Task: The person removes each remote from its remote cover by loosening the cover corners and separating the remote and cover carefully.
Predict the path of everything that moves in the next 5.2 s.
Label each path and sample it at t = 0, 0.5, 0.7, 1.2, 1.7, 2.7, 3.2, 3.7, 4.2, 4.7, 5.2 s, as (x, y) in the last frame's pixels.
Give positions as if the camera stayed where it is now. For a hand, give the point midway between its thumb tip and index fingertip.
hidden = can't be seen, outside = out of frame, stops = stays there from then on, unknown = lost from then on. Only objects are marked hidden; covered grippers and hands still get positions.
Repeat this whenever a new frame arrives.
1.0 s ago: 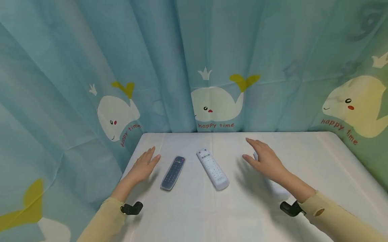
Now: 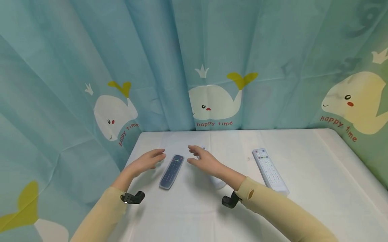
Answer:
black remote control: (172, 171) (172, 171) (172, 171) (172, 171) (172, 171) (172, 171) (172, 171) (172, 171) (175, 168) (178, 166) (180, 163)
translucent silicone remote cover: (172, 171) (172, 171) (172, 171) (172, 171) (172, 171) (172, 171) (172, 171) (172, 171) (175, 168) (178, 166) (180, 163)
left hand: (164, 153) (166, 157) (166, 158) (167, 160) (168, 163) (168, 165) (169, 165) (169, 166) (170, 163) (172, 160) (175, 158)
right hand: (188, 153) (183, 157) (182, 159) (183, 164) (182, 167) (181, 167) (181, 166) (179, 167) (181, 163) (184, 159) (185, 156)

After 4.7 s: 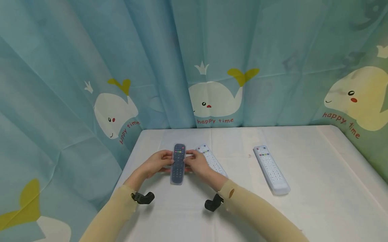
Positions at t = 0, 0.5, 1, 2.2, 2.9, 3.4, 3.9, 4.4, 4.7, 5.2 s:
black remote control: (178, 164) (180, 161) (180, 157) (179, 155) (178, 158) (174, 162) (174, 173) (174, 174) (175, 176) (175, 179)
translucent silicone remote cover: (178, 164) (180, 161) (180, 157) (179, 155) (178, 158) (174, 162) (174, 173) (174, 174) (175, 176) (175, 179)
left hand: (173, 157) (175, 156) (175, 153) (173, 155) (172, 156) (172, 162) (173, 167) (172, 171) (172, 173) (173, 174)
right hand: (184, 157) (185, 154) (185, 152) (183, 153) (183, 157) (181, 163) (178, 171) (183, 168) (184, 174) (184, 172)

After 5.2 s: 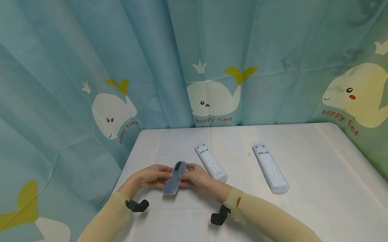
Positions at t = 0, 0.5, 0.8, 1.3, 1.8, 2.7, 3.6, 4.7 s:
black remote control: (175, 178) (176, 175) (176, 172) (177, 169) (177, 167) (177, 162) stops
translucent silicone remote cover: (175, 178) (176, 175) (176, 172) (177, 169) (177, 167) stops
left hand: (173, 174) (173, 168) (173, 165) (173, 163) (174, 162) (172, 159) (174, 154) (175, 153)
right hand: (183, 171) (182, 167) (182, 166) (182, 164) (182, 162) (180, 158) (181, 159) (180, 149)

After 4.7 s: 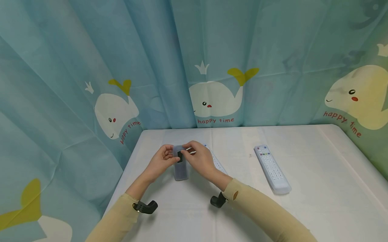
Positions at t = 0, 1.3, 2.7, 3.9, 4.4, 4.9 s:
right hand: (182, 150) (182, 148) (181, 153) (178, 159) stops

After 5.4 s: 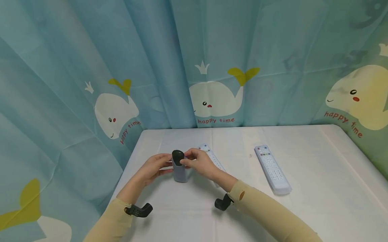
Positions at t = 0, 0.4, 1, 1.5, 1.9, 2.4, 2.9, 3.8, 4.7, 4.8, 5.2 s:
left hand: (173, 158) (172, 159) (171, 162) (173, 164) (173, 165) (172, 167) (171, 168) (173, 170) (176, 171) stops
right hand: (181, 160) (183, 157) (182, 161) (184, 164) (185, 164) (185, 165) (185, 166) (187, 172) (188, 160) (187, 158) (187, 150)

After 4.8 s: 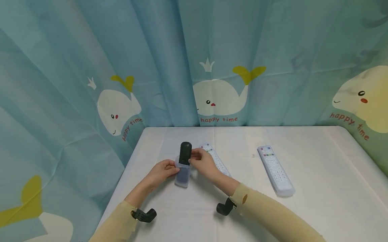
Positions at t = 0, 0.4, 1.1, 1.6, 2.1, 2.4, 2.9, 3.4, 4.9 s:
black remote control: (184, 163) (186, 163) (188, 161) (191, 157) stops
translucent silicone remote cover: (182, 173) (185, 174) (184, 173) (187, 173) (188, 174) (188, 179) (186, 182) (185, 174) (188, 183)
left hand: (177, 169) (179, 168) (179, 165) (179, 167) (187, 167) (192, 170) (192, 174) (178, 167) (192, 173)
right hand: (189, 157) (190, 149) (191, 147) (196, 143) stops

